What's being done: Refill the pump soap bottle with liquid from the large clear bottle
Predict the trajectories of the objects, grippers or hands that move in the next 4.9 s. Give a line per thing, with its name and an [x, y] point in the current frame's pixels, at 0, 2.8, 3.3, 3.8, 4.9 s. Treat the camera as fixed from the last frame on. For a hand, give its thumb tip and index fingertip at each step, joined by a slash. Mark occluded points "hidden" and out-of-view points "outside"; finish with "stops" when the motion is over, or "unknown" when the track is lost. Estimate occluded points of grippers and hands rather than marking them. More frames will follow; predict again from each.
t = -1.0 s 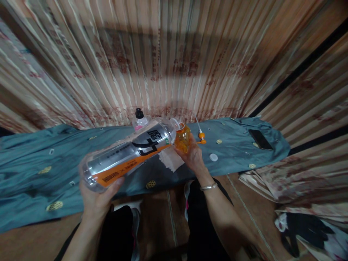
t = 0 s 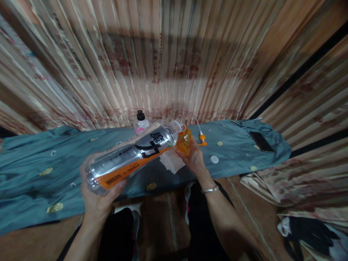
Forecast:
left hand: [127, 178]/[100, 156] [128, 180]/[100, 157] [127, 180]/[101, 158] [130, 182]/[102, 160] [129, 180]/[105, 162]

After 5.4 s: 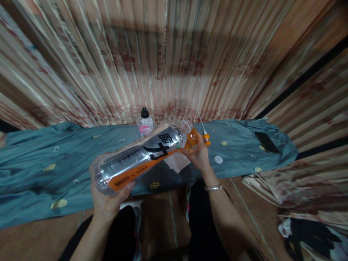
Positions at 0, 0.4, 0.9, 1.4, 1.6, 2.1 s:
large clear bottle with orange label: [142, 158] [141, 156] [140, 154] [137, 153] [135, 153] [132, 152]

